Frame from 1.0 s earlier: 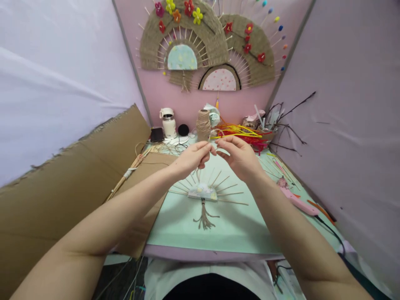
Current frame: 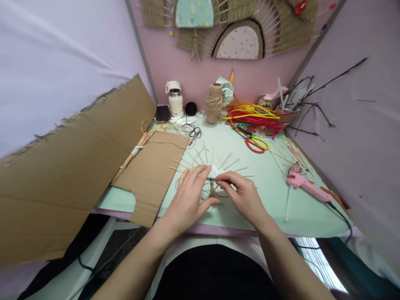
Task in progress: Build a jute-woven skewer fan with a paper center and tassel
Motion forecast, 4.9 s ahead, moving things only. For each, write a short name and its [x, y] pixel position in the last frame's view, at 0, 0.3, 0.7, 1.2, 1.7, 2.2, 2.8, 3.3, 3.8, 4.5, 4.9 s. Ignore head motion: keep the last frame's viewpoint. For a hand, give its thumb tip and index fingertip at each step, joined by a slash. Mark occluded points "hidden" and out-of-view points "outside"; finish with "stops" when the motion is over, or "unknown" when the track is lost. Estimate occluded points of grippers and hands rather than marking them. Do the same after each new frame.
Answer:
left hand: [216, 196]/[214, 169] [215, 178]/[219, 188] [215, 179]/[213, 188] [217, 184]/[219, 193] [203, 177]/[201, 186] [197, 166]/[195, 173] [213, 172]/[210, 182] [216, 177]/[213, 179] [198, 179]/[201, 180] [196, 177]/[198, 173] [198, 177]/[201, 177]
right hand: [219, 181]/[216, 183] [218, 180]/[213, 182] [215, 179]/[213, 178] [222, 174]/[219, 176] [229, 175]/[226, 178] [221, 182]/[219, 184] [219, 178]/[214, 176] [221, 178]/[220, 182] [226, 185]/[225, 190] [227, 183]/[225, 188] [228, 182]/[226, 188]

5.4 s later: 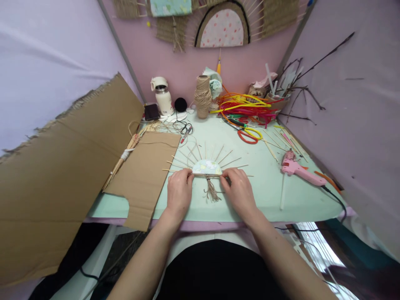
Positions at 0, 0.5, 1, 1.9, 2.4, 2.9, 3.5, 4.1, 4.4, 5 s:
length of jute twine: [207, 177] [208, 181] [213, 177] [212, 181] [213, 179] [213, 184] [211, 181] [212, 179] [211, 179] [208, 177]
left hand: [192, 175]/[195, 175] [195, 184]/[196, 178] [211, 178]/[212, 187] [209, 180]/[214, 186] [212, 179]/[208, 194] [217, 183]/[208, 198] [202, 181]/[206, 187] [209, 180]/[214, 183] [202, 181]/[207, 184] [191, 178]/[194, 181]
right hand: [224, 176]/[221, 180] [224, 176]/[223, 181] [219, 175]/[216, 178] [215, 181]/[214, 185] [215, 180]/[212, 177] [216, 183]/[213, 184] [219, 177]/[217, 181] [217, 176]/[216, 180] [217, 175]/[217, 179] [230, 175]/[229, 174]

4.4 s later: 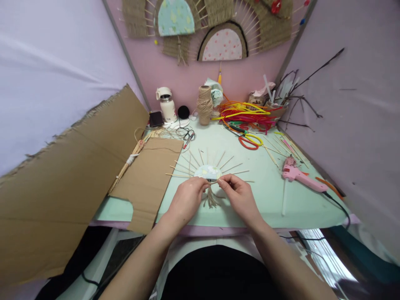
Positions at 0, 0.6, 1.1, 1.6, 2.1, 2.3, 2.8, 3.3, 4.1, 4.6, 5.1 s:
skewer fan with paper center and tassel: [208, 172] [209, 172] [211, 168] [218, 165] [221, 164] [221, 165] [223, 167] [224, 167] [220, 166] [220, 165] [217, 166]
length of jute twine: [213, 183] [210, 181] [211, 175] [214, 172] [222, 168] [222, 169] [224, 172] [226, 173] [223, 172] [222, 171] [218, 172]
left hand: [205, 185]/[209, 188] [193, 182]/[196, 185] [196, 178]/[200, 180] [197, 174]/[201, 178] [210, 170]/[211, 178] [210, 169]/[211, 179] [216, 172]/[217, 182] [219, 173]/[221, 182] [213, 171]/[212, 175] [207, 172]/[208, 178] [203, 174]/[198, 178]
right hand: [219, 180]/[219, 184] [231, 180]/[231, 179] [230, 173]/[230, 176] [241, 163]/[241, 169] [241, 165]/[241, 170] [240, 166]/[240, 170] [233, 169]/[235, 171] [233, 171]/[235, 173] [234, 168]/[236, 174] [233, 169]/[237, 174] [230, 171]/[234, 175]

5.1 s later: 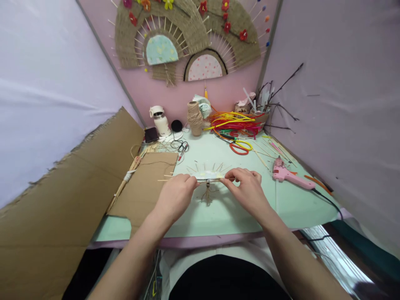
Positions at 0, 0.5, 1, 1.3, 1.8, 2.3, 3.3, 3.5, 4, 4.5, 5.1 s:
skewer fan with paper center and tassel: [208, 175] [209, 174] [209, 174] [208, 177] [209, 169] [207, 164] [207, 181] stops
length of jute twine: [210, 181] [209, 181] [210, 182] [210, 187] [206, 189] [201, 180] [211, 217] [210, 212] [213, 211] [215, 210] [219, 210]
left hand: [196, 184]/[192, 188] [200, 185]/[201, 191] [200, 185]/[203, 187] [198, 183]/[201, 186] [197, 174]/[200, 179] [195, 170]/[198, 177] [200, 215]/[203, 222] [199, 214]/[202, 221] [202, 212]/[203, 221] [205, 212]/[206, 223] [211, 216]/[211, 205]
right hand: [221, 179]/[225, 182] [224, 176]/[226, 181] [222, 177]/[225, 180] [224, 181]/[226, 180] [219, 188]/[215, 187] [206, 179]/[204, 176] [215, 186]/[215, 189] [227, 188]/[224, 186] [224, 212]/[222, 208] [228, 208]/[223, 207] [234, 203]/[234, 208]

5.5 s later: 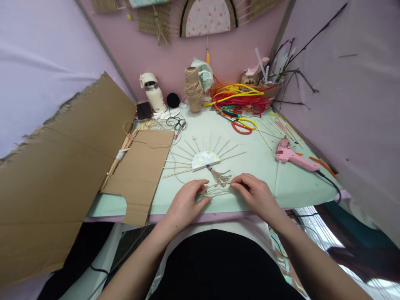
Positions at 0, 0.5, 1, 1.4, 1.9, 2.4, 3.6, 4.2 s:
length of jute twine: [217, 190] [219, 187] [226, 185] [221, 194] [216, 173] [211, 152] [199, 167] [208, 168]
left hand: [208, 198]/[209, 183] [204, 185]/[208, 181] [206, 172]/[221, 169] [213, 172]/[217, 175] [206, 165]/[208, 162] [203, 169]/[205, 163] [180, 175]/[186, 164] [200, 175]/[201, 175]
right hand: [233, 182]/[231, 187] [236, 183]/[234, 188] [238, 182]/[237, 186] [235, 188]/[236, 195] [228, 170]/[229, 173] [218, 155]/[219, 159] [214, 165]/[213, 169] [215, 165]/[212, 168]

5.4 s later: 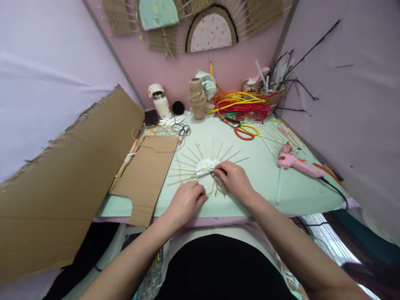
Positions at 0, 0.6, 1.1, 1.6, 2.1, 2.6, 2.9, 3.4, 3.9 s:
length of jute twine: [210, 191] [208, 182] [203, 178] [203, 178] [203, 176] [189, 178] [189, 178] [208, 156] [206, 164]
left hand: [205, 195]/[203, 196] [203, 189]/[205, 192] [195, 177]/[195, 184] [193, 179]/[191, 182] [192, 179]/[191, 175] [220, 181]/[222, 179] [220, 179]/[222, 183] [201, 179]/[204, 178] [196, 179]/[197, 177]
right hand: [216, 169]/[214, 172] [218, 174]/[214, 178] [219, 176]/[212, 182] [222, 174]/[215, 182] [219, 171]/[215, 170] [219, 168]/[218, 167] [217, 168]/[218, 166] [219, 165]/[219, 164] [220, 162]/[216, 164]

